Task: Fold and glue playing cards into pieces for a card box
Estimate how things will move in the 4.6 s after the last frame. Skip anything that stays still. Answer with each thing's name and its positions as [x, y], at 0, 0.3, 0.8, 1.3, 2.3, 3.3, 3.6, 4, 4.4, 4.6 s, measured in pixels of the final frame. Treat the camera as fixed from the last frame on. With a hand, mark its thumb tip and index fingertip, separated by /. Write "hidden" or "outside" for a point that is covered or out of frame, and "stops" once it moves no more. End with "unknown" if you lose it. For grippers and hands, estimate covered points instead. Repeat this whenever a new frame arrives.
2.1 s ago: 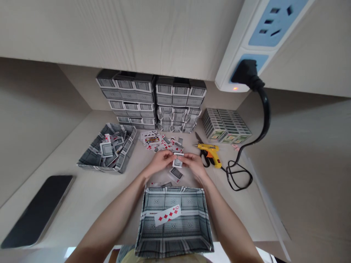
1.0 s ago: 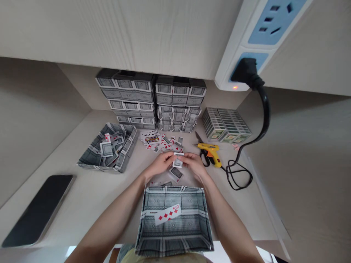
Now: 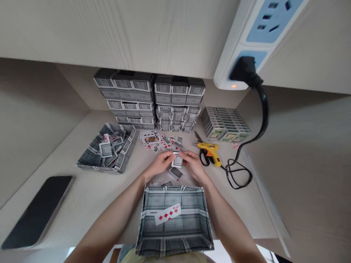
right hand: [181, 154]/[182, 156] [181, 154]/[182, 158] [180, 154]/[182, 160] [179, 154]/[177, 161] [177, 155]/[175, 164] [175, 157]/[178, 166] [175, 158]/[180, 168] [172, 162]/[177, 172] stops

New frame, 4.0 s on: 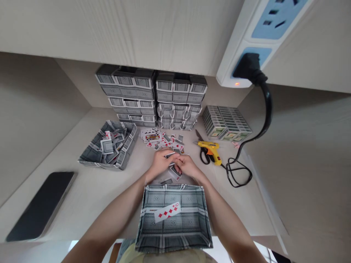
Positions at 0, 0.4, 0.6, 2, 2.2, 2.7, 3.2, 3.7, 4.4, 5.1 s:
yellow hot glue gun: [211, 148] [211, 148] [211, 148] [211, 148] [211, 148] [209, 146] [209, 145] [196, 143] [197, 143] [210, 144]
queen playing card: [173, 156] hidden hidden [173, 153] [172, 153] [171, 144] [172, 145] [174, 147] [174, 147] [168, 142]
narrow black-suit card strip: hidden hidden hidden hidden [178, 152] [190, 157] stops
left hand: [178, 155]/[177, 158] [178, 154]/[176, 158] [177, 153]/[175, 158] [172, 151]/[168, 152] [170, 147]/[167, 153] [169, 145]/[169, 149] [170, 145]/[168, 150] [171, 147]/[169, 152] [171, 147]/[168, 152] [165, 143]/[164, 147]
right hand: [172, 160]/[177, 170] [171, 159]/[177, 170] [171, 159]/[177, 170] [176, 161]/[176, 150] [175, 163]/[176, 149] [202, 149]/[213, 146] [207, 151]/[212, 150] [195, 150]/[201, 145] [201, 151]/[202, 146] [206, 148]/[212, 148]

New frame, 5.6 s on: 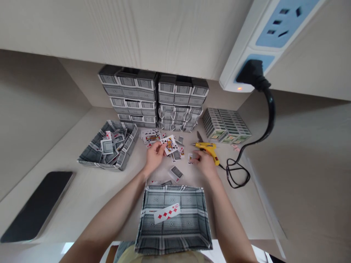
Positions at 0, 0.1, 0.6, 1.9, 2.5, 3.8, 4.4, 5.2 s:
queen playing card: [169, 145] [170, 145] [171, 145] [175, 156] [177, 159] [173, 166] [166, 152] [132, 149]
narrow black-suit card strip: [190, 158] [190, 157] [188, 157] [180, 155] [181, 159] [178, 156] [170, 143] [135, 139]
left hand: [166, 145]/[165, 149] [166, 145]/[165, 149] [167, 146]/[166, 150] [171, 151]/[172, 153] [174, 157]/[178, 155] [178, 161]/[173, 166] [167, 147]/[164, 153] [117, 137]/[109, 129]
right hand: [193, 158]/[194, 154] [190, 160]/[191, 155] [186, 157]/[188, 159] [183, 155]/[185, 155] [184, 156]/[185, 151] [179, 158]/[180, 152] [181, 155]/[178, 160] [198, 150]/[199, 149]

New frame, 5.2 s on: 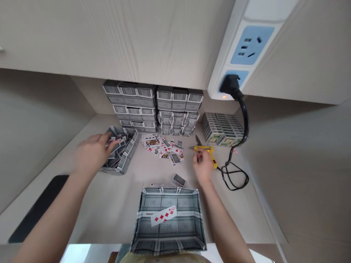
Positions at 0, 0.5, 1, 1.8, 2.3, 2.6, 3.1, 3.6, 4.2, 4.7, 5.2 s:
yellow hot glue gun: [206, 150] [205, 150] [198, 148] [189, 150] [188, 150] [190, 149] [204, 151] stops
queen playing card: [134, 153] [110, 152] stops
narrow black-suit card strip: [136, 144] [113, 142] [113, 142] [113, 142] [113, 142] [113, 142] hidden hidden hidden hidden hidden
king playing card: [175, 158] [175, 157] [169, 152] [172, 156] [173, 157] [173, 156] [166, 149] [163, 146] [166, 150] stops
left hand: [119, 142]/[112, 134] [175, 161]/[179, 161] [167, 154]/[168, 148] [168, 155]/[166, 156] [169, 156]/[167, 156] [169, 155]/[167, 156] [161, 151]/[160, 147] [158, 149]/[157, 145] [162, 150]/[161, 147] stops
right hand: [196, 153]/[197, 152] [202, 154]/[214, 152] [197, 153]/[208, 144] [193, 156]/[195, 143] [194, 156]/[194, 143] [195, 156]/[196, 143] [204, 155]/[216, 145] [181, 160]/[184, 156] [182, 165]/[184, 157] [179, 166]/[183, 154] [181, 163]/[187, 151]

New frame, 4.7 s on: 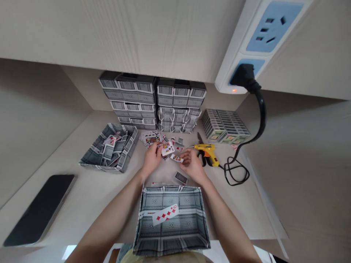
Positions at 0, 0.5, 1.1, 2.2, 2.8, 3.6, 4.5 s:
king playing card: [167, 149] [166, 150] [170, 153] [169, 152] [172, 154] [175, 159] [173, 167]
narrow face-card strip: [177, 159] [178, 156] [177, 158] [186, 162] [184, 156] [178, 152] [180, 159]
left hand: [162, 148]/[163, 145] [162, 147]/[164, 145] [166, 150]/[168, 149] [165, 149]/[167, 148] [167, 151]/[169, 151] [171, 155]/[171, 157] [177, 162]/[175, 161]
right hand: [180, 164]/[184, 152] [183, 161]/[189, 148] [183, 158]/[187, 152] [184, 156]/[184, 158] [182, 157]/[183, 158] [182, 157]/[182, 151] [180, 162]/[179, 154]

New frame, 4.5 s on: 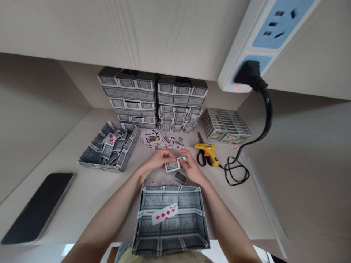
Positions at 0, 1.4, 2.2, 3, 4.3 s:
yellow hot glue gun: [207, 150] [207, 150] [205, 148] [207, 148] [195, 145]
king playing card: [173, 166] [164, 152] [108, 143] stops
narrow face-card strip: [180, 159] [167, 142] [106, 131] hidden hidden
left hand: [177, 161]/[175, 161] [163, 145]/[164, 150] [106, 137]/[104, 142] [178, 143]/[178, 143] [170, 144]/[167, 148]
right hand: [180, 161]/[179, 153] [182, 156]/[180, 159] [197, 152]/[201, 145] [203, 153]/[210, 152] [196, 152]/[200, 148]

